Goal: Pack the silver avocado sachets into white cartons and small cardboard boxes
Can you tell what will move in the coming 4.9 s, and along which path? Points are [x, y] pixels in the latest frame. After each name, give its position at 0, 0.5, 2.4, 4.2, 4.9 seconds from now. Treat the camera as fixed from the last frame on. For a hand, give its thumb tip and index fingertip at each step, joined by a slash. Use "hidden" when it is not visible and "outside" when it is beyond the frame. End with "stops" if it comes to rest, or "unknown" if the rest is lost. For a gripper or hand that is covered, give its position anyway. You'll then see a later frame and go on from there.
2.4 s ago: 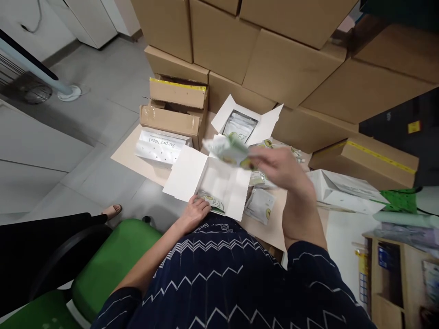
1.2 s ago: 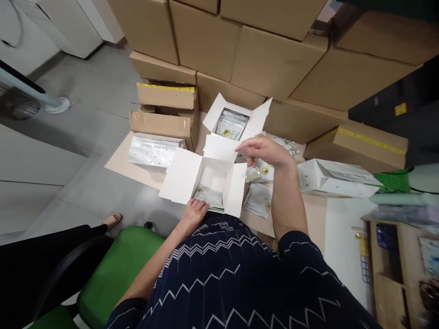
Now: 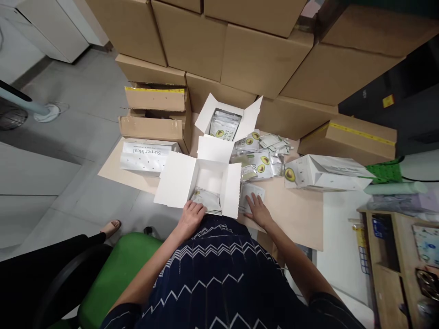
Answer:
silver avocado sachet: [251, 198] [249, 199] [206, 200] [213, 200] hidden
silver avocado sachet: hidden hidden hidden [251, 156] [211, 192]
left hand: [203, 211]/[207, 209] [203, 211]/[207, 210] [201, 206]/[208, 193] [204, 200]/[207, 201] [205, 198]/[208, 198]
right hand: [246, 214]/[246, 197] [255, 195]/[259, 182] [213, 200]/[203, 198] [257, 164]/[261, 176] [217, 192]/[214, 193]

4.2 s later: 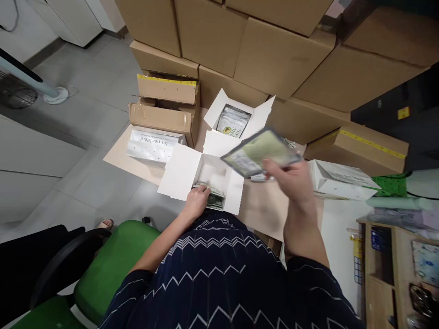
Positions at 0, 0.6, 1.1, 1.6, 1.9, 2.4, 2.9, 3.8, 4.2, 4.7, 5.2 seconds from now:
silver avocado sachet: [259, 154] [213, 187] [211, 188] [211, 189] [211, 189] [211, 189] hidden hidden hidden hidden hidden
silver avocado sachet: hidden hidden [230, 123] [230, 123] [229, 124] [232, 109] [206, 169] [206, 180] stops
silver avocado sachet: hidden hidden hidden hidden hidden hidden [230, 123] [230, 123] [230, 123] [229, 122] [237, 102]
left hand: [206, 194]/[208, 195] [207, 192]/[209, 193] [205, 193]/[209, 191] [205, 193]/[208, 195] [205, 194]/[208, 195] [206, 194]/[208, 195] [205, 193]/[207, 193] [206, 189]/[208, 186] [206, 190]/[208, 191] stops
right hand: [265, 162]/[267, 174] [219, 187]/[216, 188] [215, 184]/[215, 185] unknown

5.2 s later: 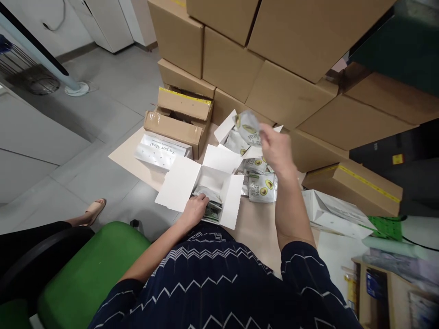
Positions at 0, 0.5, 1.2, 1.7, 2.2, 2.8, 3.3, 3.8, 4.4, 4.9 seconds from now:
silver avocado sachet: [248, 128] [207, 194] [211, 190] [211, 190] hidden hidden hidden hidden hidden hidden
silver avocado sachet: hidden [240, 142] [237, 140] [236, 140] [215, 178] [211, 184] [212, 183] [212, 183] [212, 183] hidden
silver avocado sachet: hidden hidden hidden hidden hidden hidden [250, 184] [247, 187] [245, 172] [212, 181]
left hand: [205, 203]/[207, 205] [205, 202]/[207, 201] [205, 201]/[208, 198] [205, 202]/[208, 200] [206, 201]/[210, 194] [209, 200]/[211, 187] [210, 200]/[210, 190] stops
right hand: [260, 136]/[254, 130] [213, 192]/[209, 192] [244, 143]/[243, 143] [245, 143]/[242, 141] [230, 178]/[221, 176] [215, 186]/[215, 189] [255, 163]/[254, 167] [243, 174]/[244, 175] [263, 174]/[260, 170] [216, 178]/[213, 177]

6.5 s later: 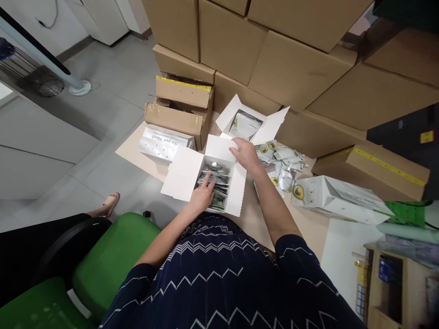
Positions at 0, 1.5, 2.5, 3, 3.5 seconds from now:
white Super Meal carton: [214, 183] [215, 190] [215, 193] [212, 197] [296, 233]
left hand: [213, 191]/[216, 180] [221, 219]/[221, 209] [200, 211]/[202, 200] [201, 203]/[188, 188] [280, 229]/[269, 199]
right hand: [232, 147]/[231, 141] [241, 175]/[238, 180] [236, 175]/[231, 174] [228, 190]/[229, 184] [329, 249]/[326, 244]

